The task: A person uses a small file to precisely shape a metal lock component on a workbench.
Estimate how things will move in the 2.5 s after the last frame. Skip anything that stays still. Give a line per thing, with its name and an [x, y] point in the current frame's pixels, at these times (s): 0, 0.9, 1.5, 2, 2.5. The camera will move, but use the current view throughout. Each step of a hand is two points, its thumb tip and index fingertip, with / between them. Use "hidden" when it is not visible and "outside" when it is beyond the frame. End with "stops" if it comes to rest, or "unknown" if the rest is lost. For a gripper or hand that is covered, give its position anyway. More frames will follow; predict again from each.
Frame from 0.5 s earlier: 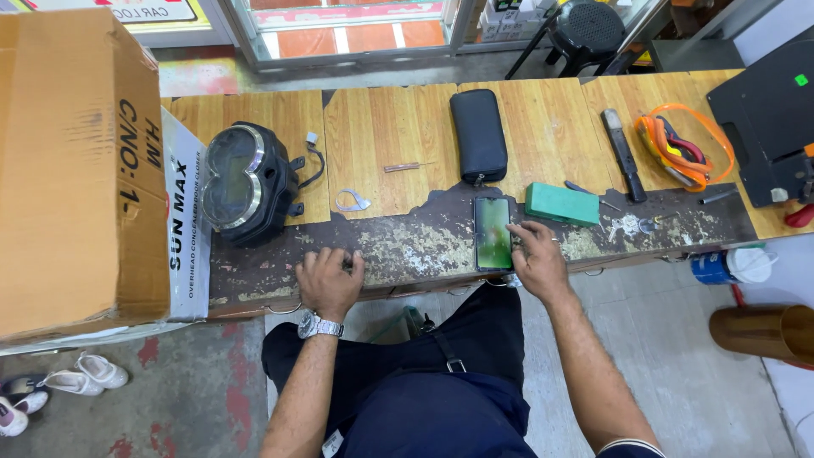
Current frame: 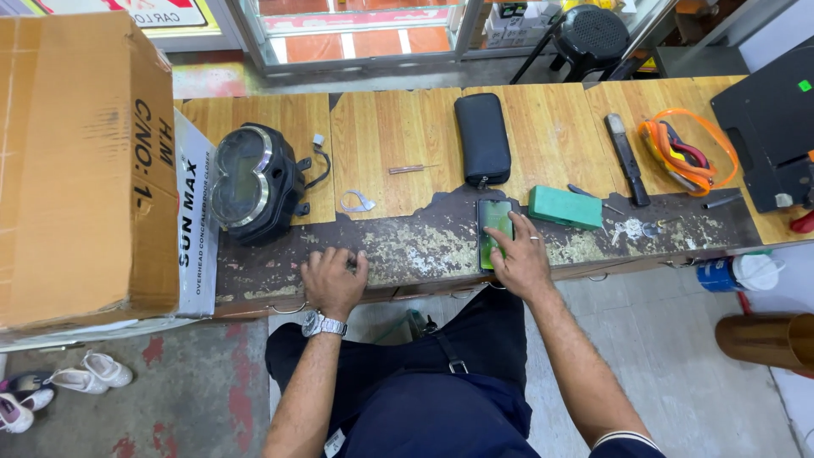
right hand: [498, 250]/[488, 231] [508, 253]/[496, 238] [549, 240]/[541, 232] stops

